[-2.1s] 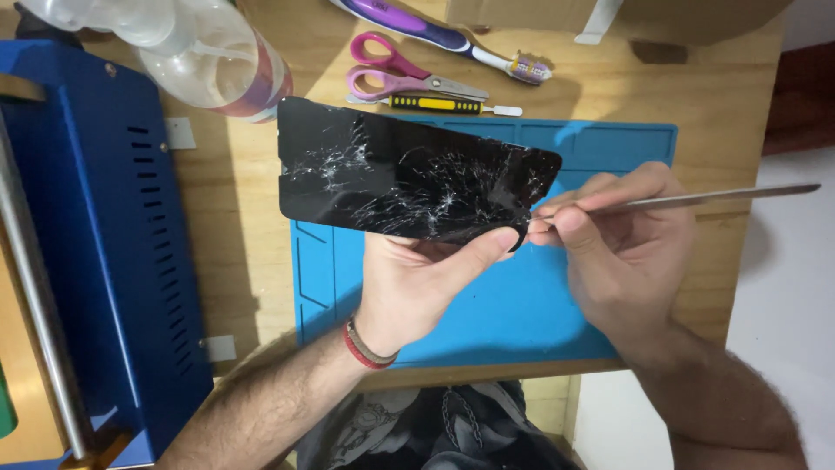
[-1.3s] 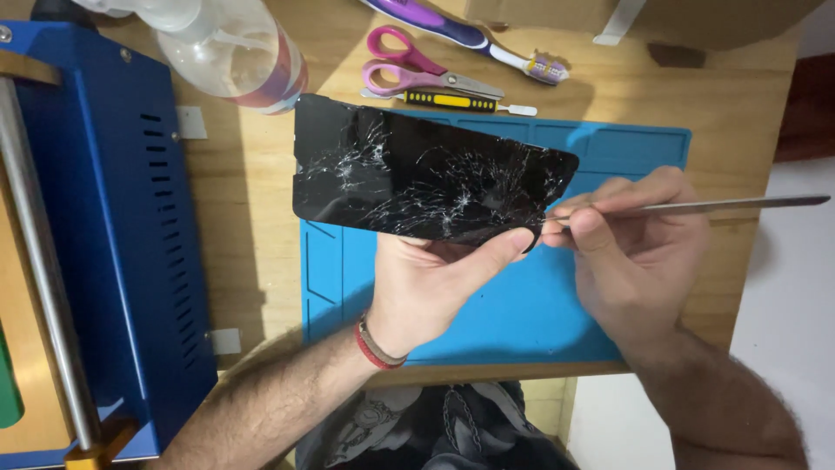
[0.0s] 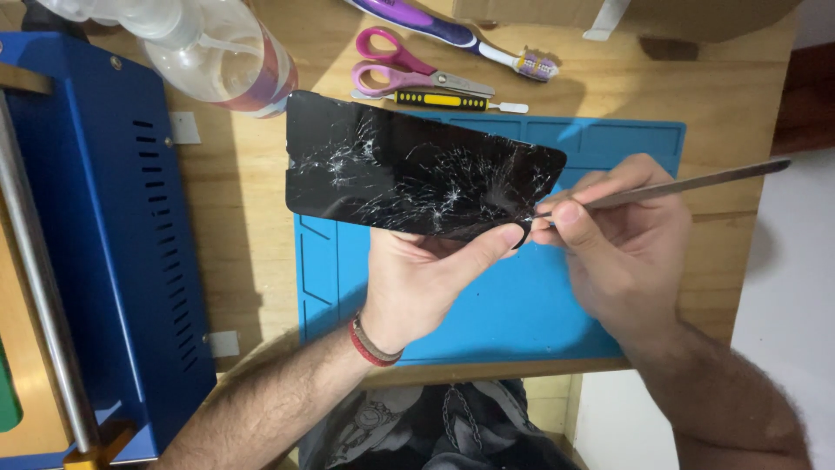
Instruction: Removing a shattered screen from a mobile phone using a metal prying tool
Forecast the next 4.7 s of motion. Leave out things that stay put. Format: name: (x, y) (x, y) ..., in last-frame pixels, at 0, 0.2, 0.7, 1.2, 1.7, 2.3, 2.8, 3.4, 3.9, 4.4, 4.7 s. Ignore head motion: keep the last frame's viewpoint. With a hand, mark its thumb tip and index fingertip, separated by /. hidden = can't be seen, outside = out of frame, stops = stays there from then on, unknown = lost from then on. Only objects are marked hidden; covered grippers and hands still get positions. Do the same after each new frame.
shattered black phone screen: (420, 170) (422, 167) (429, 160) (429, 157) (429, 155) (427, 156) (429, 159) (419, 161) (383, 155) (377, 156) (401, 155)
long metal prying tool: (663, 191) (677, 191) (689, 177) (689, 178) (689, 178) (690, 185) (688, 187) (698, 174) (682, 169) (678, 149) (667, 158)
left hand: (517, 238)/(512, 215) (519, 239)/(509, 230) (519, 242)/(515, 225) (519, 244)/(512, 229) (518, 246)/(511, 221) (518, 240)/(511, 230) (518, 244)/(516, 220) (516, 243)/(512, 220) (498, 224)/(487, 206) (495, 224)/(485, 209) (508, 233)/(499, 209)
right hand: (562, 210)/(582, 203) (571, 210)/(592, 202) (566, 214)/(588, 207) (566, 219)/(587, 211) (570, 219)/(587, 213) (563, 217)/(588, 210) (567, 218)/(593, 211) (581, 204)/(600, 199) (563, 194)/(581, 195) (582, 176)/(586, 173) (572, 176)/(575, 183)

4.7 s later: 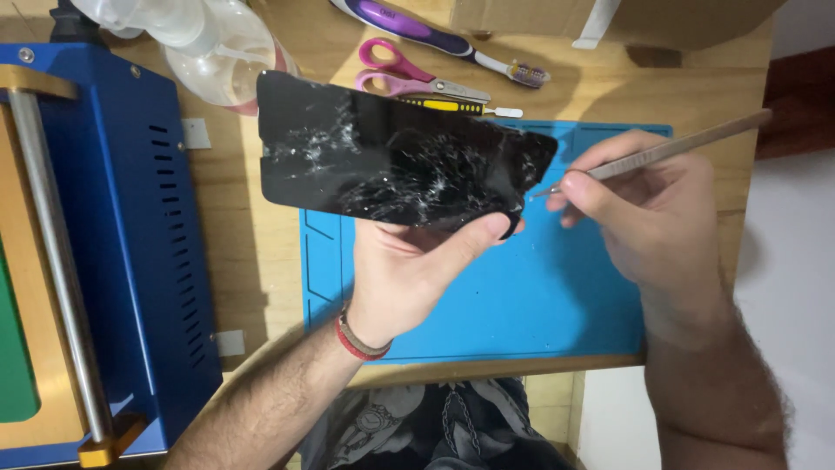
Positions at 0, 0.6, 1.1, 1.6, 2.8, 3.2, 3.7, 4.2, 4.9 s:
shattered black phone screen: (402, 154) (451, 179) (404, 152) (391, 151) (395, 146) (397, 145) (398, 147) (402, 147) (424, 164)
long metal prying tool: (652, 155) (680, 139) (669, 134) (630, 139) (592, 112) (575, 138) (588, 134) (666, 86) (682, 191)
left hand: (504, 227)/(495, 204) (530, 263)/(533, 260) (496, 221)/(499, 212) (489, 212)/(493, 200) (490, 210)/(493, 202) (491, 207)/(493, 199) (492, 210)/(492, 202) (494, 213)/(492, 200) (511, 230)/(506, 220)
right hand: (564, 175)/(567, 181) (590, 182)/(598, 182) (577, 164)/(587, 156) (552, 153)/(529, 176) (560, 159)/(564, 181) (559, 178)/(541, 148) (571, 182)/(566, 188) (619, 134)/(604, 110) (566, 198)/(594, 200)

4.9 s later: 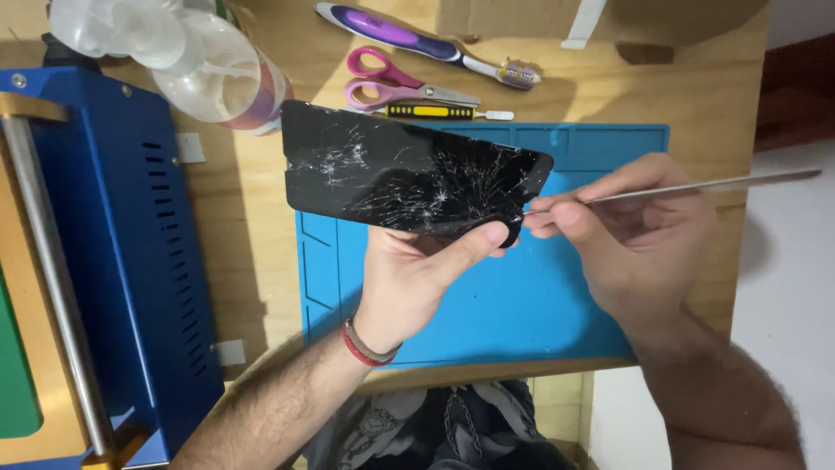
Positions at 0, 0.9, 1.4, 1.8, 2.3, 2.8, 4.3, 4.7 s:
long metal prying tool: (672, 192) (665, 199) (662, 200) (654, 184) (654, 176) (659, 195) (663, 185) (653, 187)
left hand: (501, 235)/(496, 226) (500, 233)/(491, 213) (504, 236)/(498, 206) (502, 235)/(500, 211) (504, 234)/(497, 230) (501, 231)/(496, 216) (497, 230)/(496, 239) (499, 232)/(497, 241)
right hand: (556, 201)/(584, 203) (559, 200)/(582, 204) (557, 193)/(581, 200) (547, 193)/(572, 200) (545, 199)/(583, 203) (542, 209)/(584, 205) (541, 209)/(569, 214) (535, 212)/(572, 210)

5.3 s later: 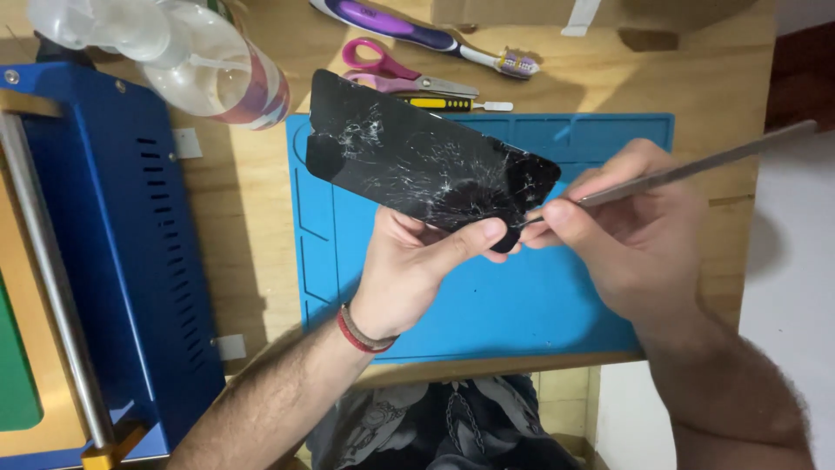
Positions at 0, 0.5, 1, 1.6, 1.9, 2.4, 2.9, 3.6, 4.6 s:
shattered black phone screen: (425, 159) (410, 157) (406, 163) (405, 164) (405, 165) (406, 168) (410, 170) (405, 170) (413, 163)
long metal prying tool: (668, 176) (659, 197) (659, 202) (659, 201) (658, 202) (667, 197) (672, 204) (665, 206) (672, 180)

